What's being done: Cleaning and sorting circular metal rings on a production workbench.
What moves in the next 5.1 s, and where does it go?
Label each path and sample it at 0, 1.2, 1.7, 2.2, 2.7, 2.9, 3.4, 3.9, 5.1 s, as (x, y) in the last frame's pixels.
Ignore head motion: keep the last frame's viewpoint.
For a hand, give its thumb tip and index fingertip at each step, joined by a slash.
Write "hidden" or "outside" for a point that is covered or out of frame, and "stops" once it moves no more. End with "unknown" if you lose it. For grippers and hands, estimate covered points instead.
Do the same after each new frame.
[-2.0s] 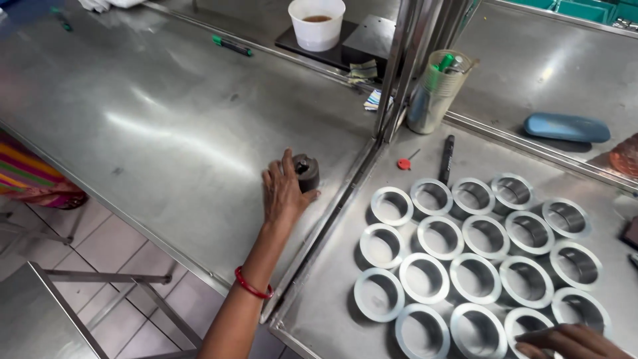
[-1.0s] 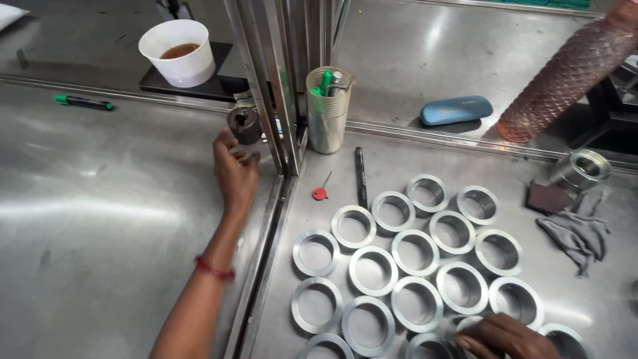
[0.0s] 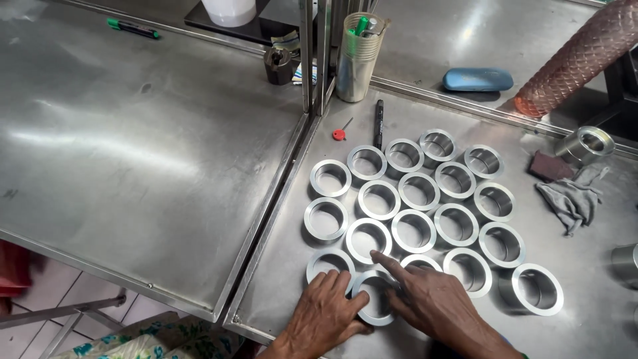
steel ring: (330, 269) hidden (136, 141) (140, 130) stops
steel ring: (376, 297) (212, 179) (171, 110) (168, 103) stops
steel ring: (421, 273) (265, 176) (219, 104) stops
steel ring: (326, 218) (326, 218) (326, 218) (320, 224) (313, 257) (309, 272) (175, 196) (139, 154) (152, 154)
steel ring: (368, 240) (368, 240) (368, 240) (364, 249) (364, 251) (347, 238) (217, 161) (169, 124) (170, 108)
steel ring: (379, 199) (379, 199) (379, 199) (379, 199) (378, 208) (380, 214) (316, 212) (201, 185) (187, 106)
steel ring: (413, 230) (413, 230) (413, 230) (413, 230) (418, 229) (421, 231) (331, 195) (248, 162) (234, 132)
left hand: (365, 334)/(357, 301) (231, 194)/(203, 196) (186, 127)/(162, 118) (352, 276)/(351, 245) (369, 275)/(352, 267) (335, 244)/(335, 257) (234, 176)/(208, 174) (189, 146)/(167, 139) (366, 199)/(356, 183)
right hand: (388, 295)/(384, 246) (276, 199)/(279, 185) (274, 118)/(264, 107) (396, 264)/(383, 215) (389, 238)/(388, 222) (390, 240)/(391, 228) (337, 225)/(343, 226) (227, 202)/(226, 187) (388, 197)/(401, 172)

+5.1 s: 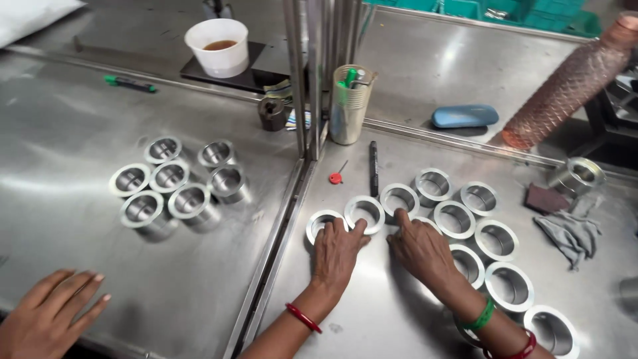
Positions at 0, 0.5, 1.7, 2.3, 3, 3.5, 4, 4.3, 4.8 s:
steel ring: (227, 182) (227, 182) (227, 182) (230, 173) (258, 160) (257, 160) (254, 173) (240, 179) (240, 179)
steel ring: (325, 227) (342, 311) (140, 226) (129, 219) (113, 209) (113, 209) hidden hidden hidden
steel ring: (364, 214) (379, 270) (166, 197) (138, 174) (138, 174) (138, 174) hidden hidden hidden
steel ring: (399, 201) (393, 211) (203, 242) (177, 230) (161, 240) hidden hidden hidden hidden
steel ring: (424, 231) (433, 231) (246, 215) (229, 212) (191, 208) (196, 209) hidden hidden hidden
steel ring: (550, 332) (550, 332) (550, 332) (550, 332) (550, 332) (550, 332) (550, 332) (550, 332) (572, 348)
left hand: (367, 241)/(357, 225) (368, 273)/(362, 279) (197, 222)/(175, 215) (214, 198)/(210, 188) (126, 242)/(135, 210) (118, 220)/(133, 194) (129, 227)/(145, 193) (144, 238)/(157, 223) outside/(477, 323)
right hand: (390, 239)/(401, 212) (396, 235)/(403, 226) (230, 255)/(225, 242) (248, 188)/(239, 176) (266, 172)/(271, 168) (266, 175)/(271, 169) (271, 190)/(260, 176) (289, 230)/(277, 208) outside/(552, 323)

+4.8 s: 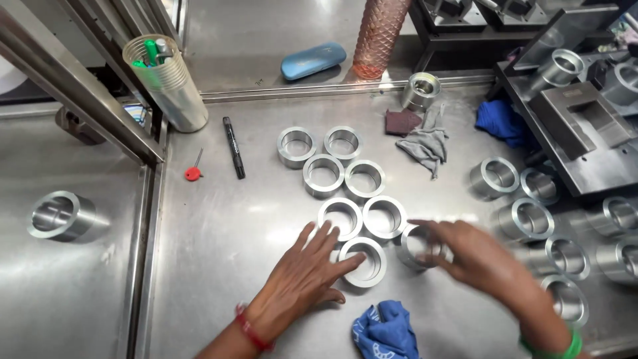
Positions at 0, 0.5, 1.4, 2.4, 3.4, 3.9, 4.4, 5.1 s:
steel ring: (340, 218) (310, 250) hidden hidden hidden hidden hidden hidden
steel ring: (362, 262) (359, 261) (59, 249) (6, 231) hidden hidden hidden hidden
steel ring: (384, 216) (378, 214) (166, 227) outside (24, 175) hidden hidden hidden
steel ring: (421, 244) (419, 229) (215, 222) (41, 170) (79, 177) hidden hidden hidden
steel ring: (296, 145) (296, 145) (296, 145) (296, 145) (283, 177) (289, 260) (205, 271) (55, 290)
steel ring: (323, 174) (323, 174) (323, 174) (323, 174) (328, 184) (309, 214) (102, 260) (62, 242)
steel ring: (342, 143) (342, 143) (342, 143) (342, 143) (359, 160) (362, 174) (283, 189) (56, 181)
steel ring: (365, 179) (365, 179) (365, 179) (365, 179) (398, 170) (400, 183) (323, 211) (107, 161)
left hand: (343, 299)/(355, 256) (363, 293)/(336, 268) (78, 246)/(50, 267) outside (326, 215)/(311, 193) (28, 245)/(22, 214) outside outside
right hand: (415, 261)/(409, 228) (387, 243)/(389, 224) (194, 237)/(199, 220) (64, 199)/(28, 196) (368, 195)/(368, 171) (372, 192)/(378, 175) (298, 189)/(305, 193) (79, 195)/(80, 178)

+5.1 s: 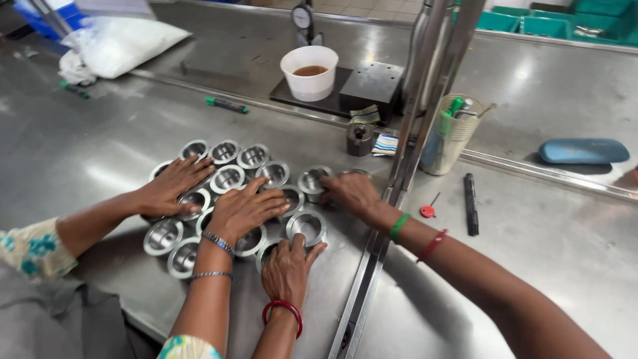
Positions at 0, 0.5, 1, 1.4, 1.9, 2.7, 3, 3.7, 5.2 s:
steel ring: (306, 228) (301, 216) (327, 233) (327, 233) hidden hidden hidden hidden hidden
steel ring: (315, 181) (298, 172) stops
steel ring: (353, 181) (342, 180) (332, 180) stops
steel ring: hidden hidden outside outside outside hidden hidden (253, 268) hidden
steel ring: hidden hidden outside outside outside (476, 358) (371, 300) (296, 254) (274, 248)
steel ring: hidden hidden outside outside outside (502, 317) (501, 300) (343, 275) hidden
steel ring: hidden hidden outside outside outside (554, 322) (505, 305) (384, 263) hidden
steel ring: hidden hidden outside outside outside outside (541, 350) (394, 308) hidden
left hand: (253, 202)/(262, 177) (299, 233)/(278, 221) (455, 349)/(452, 337) outside outside outside/(445, 358) (386, 329)/(363, 317) (307, 278)/(284, 266) (300, 291)/(300, 279)
right hand: (323, 197)/(327, 184) (329, 209)/(320, 194) outside outside outside outside/(510, 321) (537, 338)/(525, 315) (380, 301)/(362, 278) (418, 247)/(415, 232)

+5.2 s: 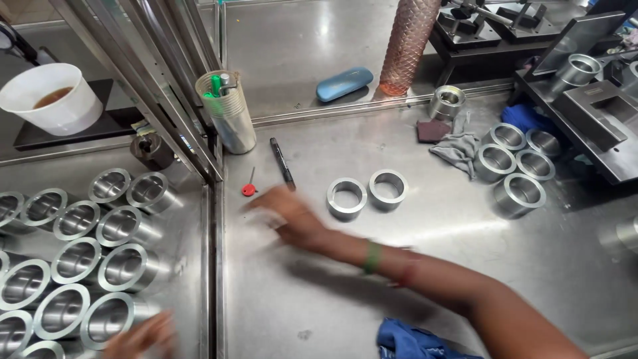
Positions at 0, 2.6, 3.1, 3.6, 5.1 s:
steel ring: (521, 193) (491, 174) (461, 247) (427, 253) (430, 240)
steel ring: (495, 162) (471, 141) (435, 205) (385, 228) (383, 225)
steel ring: (506, 137) (487, 116) (454, 171) (376, 187) (376, 187)
steel ring: (542, 142) (523, 117) (503, 171) (405, 167) (405, 167)
steel ring: (534, 165) hidden (474, 188) (418, 206) (419, 204)
blue patterned cloth: (419, 342) (419, 342) (419, 342) (426, 337) (434, 279)
right hand: (258, 222)/(248, 212) (474, 145)/(487, 130) (447, 208)/(451, 186) (398, 230)/(391, 217) (482, 261)/(442, 256)

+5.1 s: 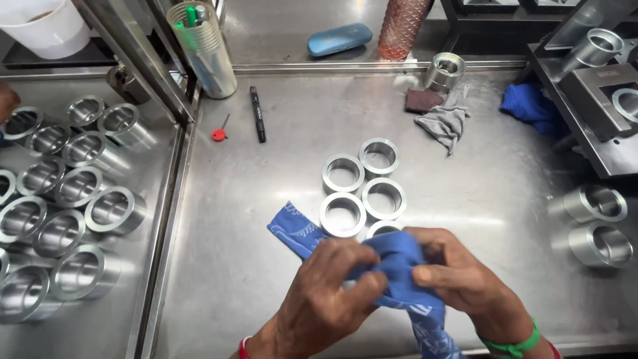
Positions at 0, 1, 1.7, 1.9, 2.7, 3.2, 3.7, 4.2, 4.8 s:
steel ring: (384, 232) (384, 232) (373, 268) (369, 274) (356, 269) (340, 249) (349, 268) (340, 267) (246, 212)
blue patterned cloth: (394, 274) (515, 355) (373, 276) (400, 316) (392, 332) (380, 299) (409, 313) (396, 333) (416, 298)
left hand: (396, 296)/(381, 279) outside (371, 241)/(385, 255) (345, 245)/(366, 254) (357, 233)/(363, 248) (310, 234)/(338, 227) (332, 245)/(346, 240) (307, 239)/(329, 231) (268, 243)/(252, 232)
right hand: (428, 267)/(395, 254) outside (377, 300)/(371, 267) (379, 265)/(380, 237) (375, 245)/(362, 267) (349, 273)/(364, 254) (360, 276)/(360, 232) (354, 279)/(351, 267) (395, 231)/(388, 208)

